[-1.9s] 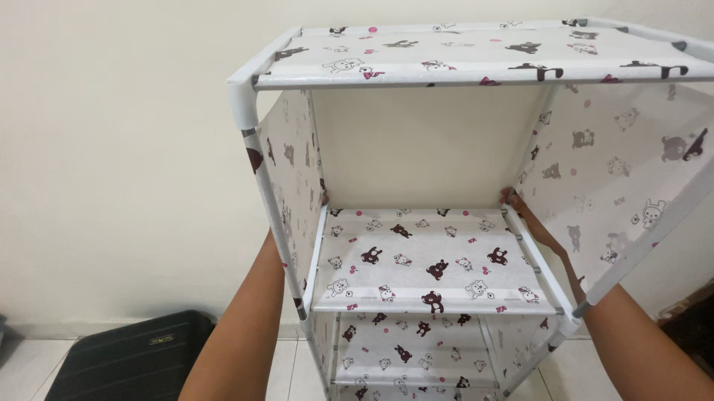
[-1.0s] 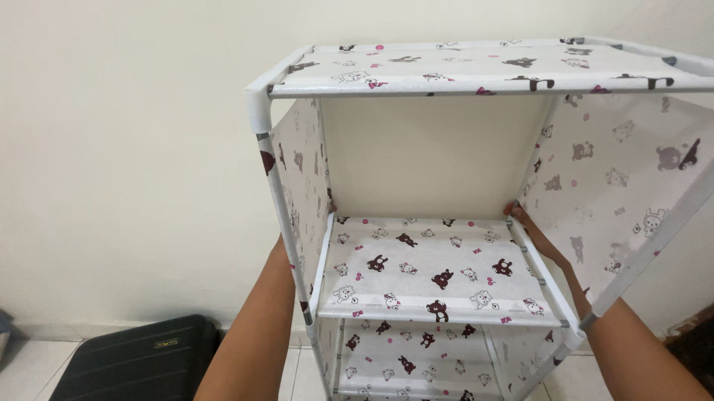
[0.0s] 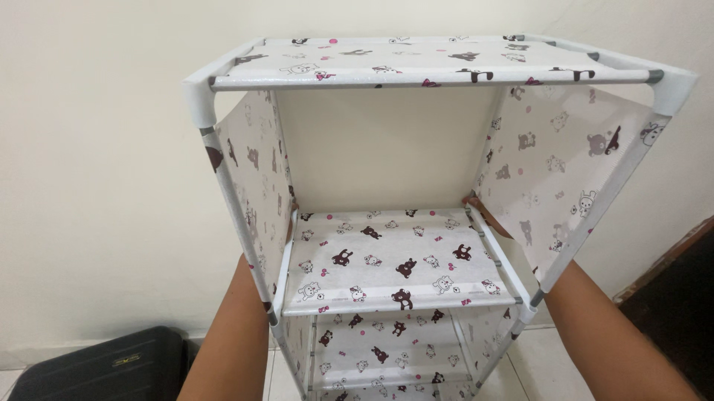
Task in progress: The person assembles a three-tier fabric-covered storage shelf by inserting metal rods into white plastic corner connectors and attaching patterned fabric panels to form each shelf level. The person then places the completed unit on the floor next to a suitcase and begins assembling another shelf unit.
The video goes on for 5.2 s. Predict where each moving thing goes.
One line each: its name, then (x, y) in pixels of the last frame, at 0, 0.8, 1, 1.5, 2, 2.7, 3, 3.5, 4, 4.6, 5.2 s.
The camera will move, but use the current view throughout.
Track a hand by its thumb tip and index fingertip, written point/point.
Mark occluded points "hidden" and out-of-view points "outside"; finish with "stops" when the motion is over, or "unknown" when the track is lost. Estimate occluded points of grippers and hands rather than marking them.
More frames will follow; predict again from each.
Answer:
left hand: (291, 191)/(299, 191) (281, 288)/(275, 276) (280, 286)/(276, 275) (283, 285)/(278, 277) (282, 288)/(277, 280) (282, 291)/(277, 282) (282, 291)/(279, 282) (283, 286)/(277, 281) (279, 295)/(273, 290) (188, 298)/(172, 269) (230, 141)/(238, 202)
right hand: (490, 194)/(474, 206) (525, 287)/(536, 271) (522, 283)/(529, 271) (522, 278)/(526, 273) (540, 268)/(532, 265) (533, 287)/(537, 270) (540, 284)/(539, 273) (531, 278)/(539, 268) (534, 273)/(538, 265) (603, 279)/(585, 269) (605, 149)/(574, 193)

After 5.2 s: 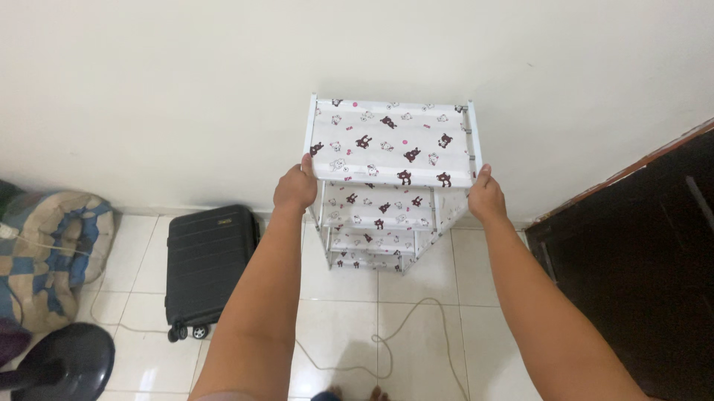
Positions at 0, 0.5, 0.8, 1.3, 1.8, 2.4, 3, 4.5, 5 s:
left hand: (307, 155)/(306, 170) (306, 164)/(305, 180) (318, 109)/(311, 114) (316, 101)/(318, 115) (321, 101)/(320, 114) (485, 178)/(475, 153) outside outside outside
right hand: (486, 166)/(478, 176) (488, 175)/(485, 182) (503, 129)/(503, 138) (483, 118)/(475, 136) (483, 112)/(484, 132) (506, 210)/(507, 211) outside outside outside

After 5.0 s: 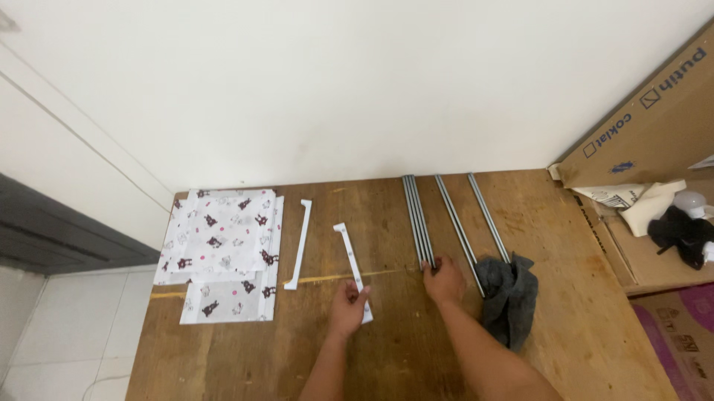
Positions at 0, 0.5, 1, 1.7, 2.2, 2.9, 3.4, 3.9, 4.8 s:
white plastic connector bar: (355, 271) (352, 270) (357, 242) (337, 308) (339, 313) (363, 310) (336, 264) (322, 250) (318, 240)
metal rod: (423, 221) (424, 219) (487, 206) (452, 242) (446, 232) (437, 214) (402, 202) (380, 182) (349, 132)
metal rod: (416, 222) (416, 222) (416, 222) (416, 222) (416, 222) (416, 222) (416, 222) (418, 217) (451, 240)
left hand: (369, 287)/(360, 289) (366, 278)/(342, 263) (391, 252)/(382, 234) (339, 240)/(345, 238) (338, 240)/(351, 237) (358, 251)/(366, 253) (338, 261)/(351, 270) (327, 249)/(335, 255) (317, 235)/(335, 237)
right hand: (425, 264)/(438, 261) (426, 257)/(436, 258) (428, 242)/(430, 243) (375, 228)/(381, 224) (372, 228)/(375, 226) (375, 225)/(375, 223) (418, 248)/(423, 240) (425, 256)/(430, 257) (404, 262)/(401, 262)

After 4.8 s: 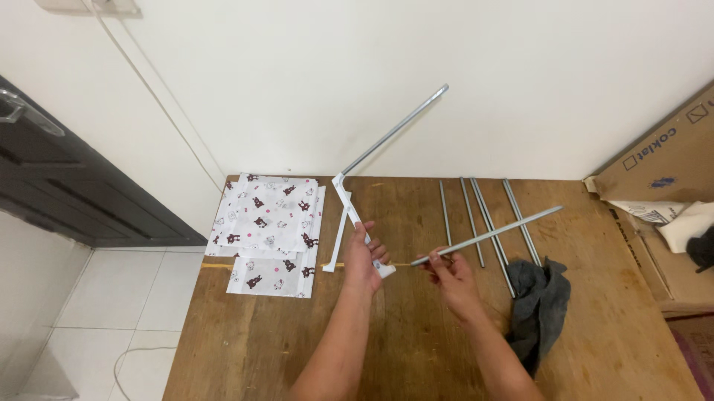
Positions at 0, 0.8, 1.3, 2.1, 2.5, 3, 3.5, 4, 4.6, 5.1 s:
white plastic connector bar: (359, 226) (355, 217) (371, 252) (359, 289) stops
white plastic connector bar: (339, 232) (339, 232) (339, 232) (339, 232) (339, 232) (339, 232) (343, 232) (370, 214) (432, 235) (396, 244)
metal rod: (395, 130) (407, 122) (416, 205) (397, 229) stops
metal rod: (486, 235) (475, 242) (446, 291) (433, 308) (435, 314) stops
metal rod: (446, 223) (446, 223) (446, 223) (446, 223) (446, 223) (446, 223) (446, 223) (446, 223) (446, 223) (470, 218)
left hand: (356, 223)/(372, 227) (355, 218)/(367, 230) (375, 253)/(375, 257) (351, 280)/(342, 292) (297, 267)/(295, 267) (301, 270)/(289, 265) (341, 278)/(332, 272) (352, 245)/(356, 256) (415, 262)/(426, 269) (397, 265)/(398, 262)
right hand: (436, 256)/(433, 256) (404, 266)/(406, 261) (392, 307)/(390, 302) (418, 307)/(420, 317) (346, 271)/(349, 272) (308, 249)/(321, 245) (342, 245)/(354, 243) (366, 220)/(368, 226) (452, 251)/(460, 252) (457, 258)/(464, 262)

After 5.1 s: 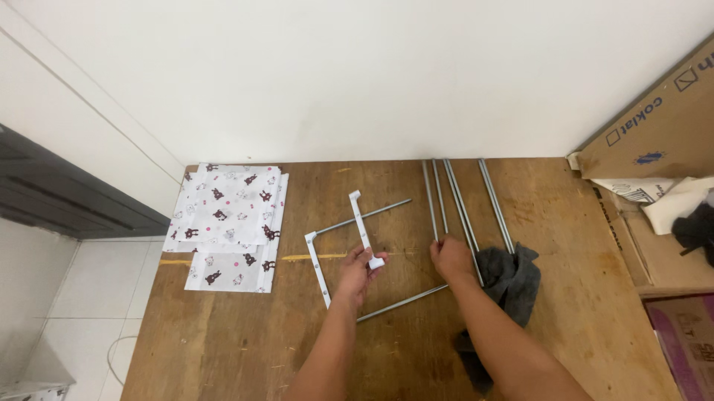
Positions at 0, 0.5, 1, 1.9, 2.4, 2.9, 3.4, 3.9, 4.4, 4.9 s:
white plastic connector bar: (363, 231) (324, 220) (302, 219) (350, 243) (344, 265) (362, 276) (368, 273) (370, 286) (363, 290) (363, 284)
metal rod: (431, 204) (438, 226) (414, 243) (431, 295) (433, 284) (435, 326) (462, 315) (474, 339) (479, 336) (483, 335)
metal rod: (442, 203) (442, 203) (442, 203) (442, 203) (442, 203) (440, 204) (455, 198) (463, 199) (450, 201) (439, 200)
left hand: (367, 252)/(369, 248) (336, 226)/(345, 241) (316, 222)/(326, 238) (346, 205)/(359, 217) (329, 220)/(346, 234) (360, 235)/(373, 240) (362, 224)/(373, 227) (365, 227)/(371, 229) (348, 217)/(362, 222) (343, 212)/(353, 209)
right hand: (432, 242)/(440, 245) (393, 248)/(391, 250) (364, 257)/(362, 255) (391, 300)/(394, 310) (484, 211)/(514, 231) (435, 243)/(451, 249) (436, 230)/(446, 236) (403, 209)/(404, 207) (388, 199)/(388, 200) (381, 205)/(381, 205)

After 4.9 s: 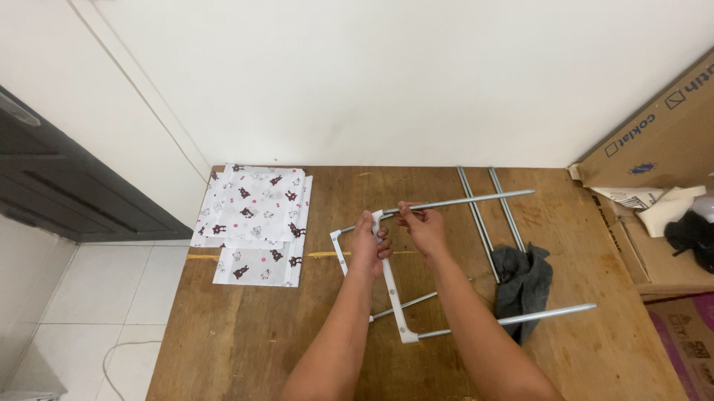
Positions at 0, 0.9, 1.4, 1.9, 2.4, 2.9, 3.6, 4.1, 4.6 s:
white plastic connector bar: (389, 278) (389, 286) (382, 264) (352, 258) stops
metal rod: (507, 321) (483, 300) (472, 290) (424, 271) (422, 276) (422, 276) (422, 276) (422, 276) (419, 282)
metal rod: (457, 202) (423, 202) (432, 190) (379, 200) (385, 199) stops
bear-patterned fabric panel: (262, 204) (262, 204) (262, 204) (262, 204) (262, 204) (260, 199) (289, 197) (402, 217) (470, 240)
left hand: (368, 212)/(376, 210) (369, 225)/(375, 232) (388, 268)/(383, 268) (362, 258)/(359, 263) (333, 252)/(330, 254) (277, 249)/(266, 238) (293, 227)/(293, 241) (356, 243)/(348, 239) (395, 274)/(383, 258)
right hand: (402, 206)/(400, 207) (375, 215)/(375, 217) (378, 201)/(378, 203) (377, 273)/(387, 265) (362, 251)/(366, 245) (290, 239)/(312, 227) (325, 218)/(331, 218) (443, 256)/(449, 248) (465, 277)/(466, 273)

